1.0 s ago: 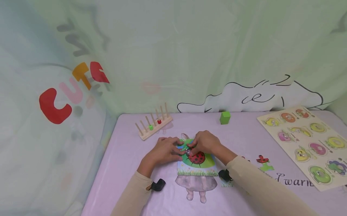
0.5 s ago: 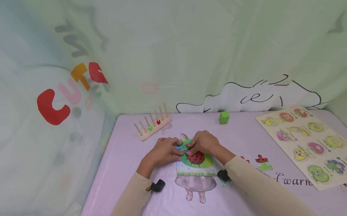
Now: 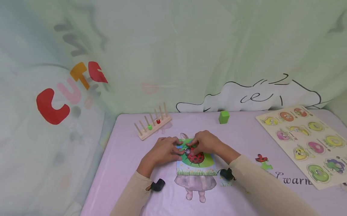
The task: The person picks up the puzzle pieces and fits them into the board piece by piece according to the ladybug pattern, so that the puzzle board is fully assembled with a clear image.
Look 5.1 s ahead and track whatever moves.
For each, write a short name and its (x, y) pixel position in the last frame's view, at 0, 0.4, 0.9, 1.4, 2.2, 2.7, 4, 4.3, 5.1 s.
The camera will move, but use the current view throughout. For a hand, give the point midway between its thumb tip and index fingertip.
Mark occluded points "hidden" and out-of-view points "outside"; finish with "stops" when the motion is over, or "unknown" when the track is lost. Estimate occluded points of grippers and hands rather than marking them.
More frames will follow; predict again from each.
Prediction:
red black-spotted puzzle piece: (245, 163) (245, 163) (245, 163) (245, 163) (245, 164) (246, 165) (221, 155) (214, 154) (201, 153)
right hand: (197, 150) (204, 149) (229, 151) (248, 159) (249, 162) (250, 161) (228, 148) (220, 149) (208, 149)

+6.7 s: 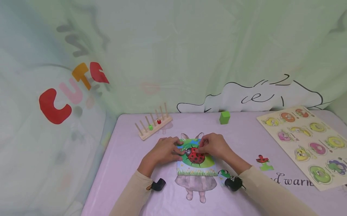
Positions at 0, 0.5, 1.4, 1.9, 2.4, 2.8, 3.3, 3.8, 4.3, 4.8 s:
left hand: (192, 156) (194, 155) (201, 155) stops
right hand: (206, 150) (206, 153) (206, 152) (206, 150) (206, 150) (212, 148) (239, 147) (264, 156) (268, 160) (268, 161)

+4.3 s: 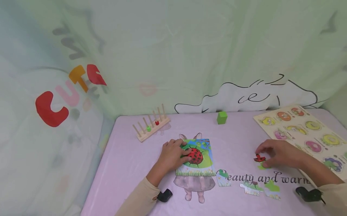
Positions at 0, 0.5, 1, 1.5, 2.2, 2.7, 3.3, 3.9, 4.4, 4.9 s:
red and green puzzle piece: (261, 161) (261, 161) (261, 161) (256, 162) (236, 155) (224, 152) (208, 155) stops
right hand: (266, 159) (265, 160) (265, 160) (258, 155) (238, 149) (226, 148) (217, 151) (215, 154) (215, 154) (214, 149)

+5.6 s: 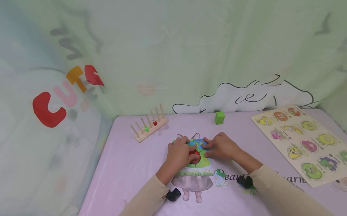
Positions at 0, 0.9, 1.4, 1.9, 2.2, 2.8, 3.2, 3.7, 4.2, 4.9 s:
green and pale blue corner puzzle piece: (221, 178) (221, 178) (221, 178) (221, 178) (221, 178) (221, 178) (221, 178) (221, 178) (223, 177) (224, 171)
left hand: (206, 151) (207, 149) (207, 149) (207, 149) (207, 149) (203, 150) (189, 157) (188, 163) (190, 160) (191, 159)
right hand: (211, 151) (211, 151) (212, 152) (211, 153) (211, 152) (212, 155) (212, 154) (223, 166) (229, 175) (232, 169)

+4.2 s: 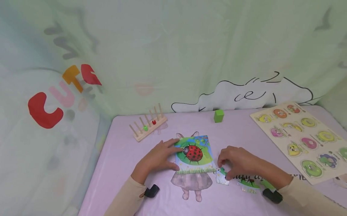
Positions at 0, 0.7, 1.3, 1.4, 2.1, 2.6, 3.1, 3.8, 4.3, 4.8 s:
green and pale blue corner puzzle piece: (222, 176) (223, 170) (204, 159) (201, 159) (186, 159) (185, 160) (184, 161) stops
right hand: (229, 174) (231, 167) (212, 156) (208, 156) (197, 156) (197, 157) (195, 154) stops

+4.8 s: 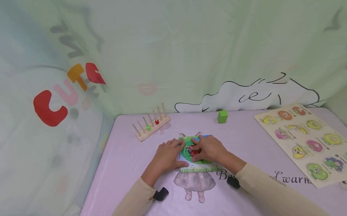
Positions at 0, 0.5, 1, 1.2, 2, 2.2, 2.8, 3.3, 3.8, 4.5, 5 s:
puzzle piece with ladybug legs and grass: (251, 188) (251, 188) (251, 188) (251, 188) (251, 188) (253, 188) (249, 183) (249, 178) (246, 175) (229, 163) (214, 161)
right hand: (199, 154) (200, 152) (217, 152) (225, 157) (252, 178) (254, 181) (253, 180) (253, 175) (253, 172) (235, 159) (222, 157)

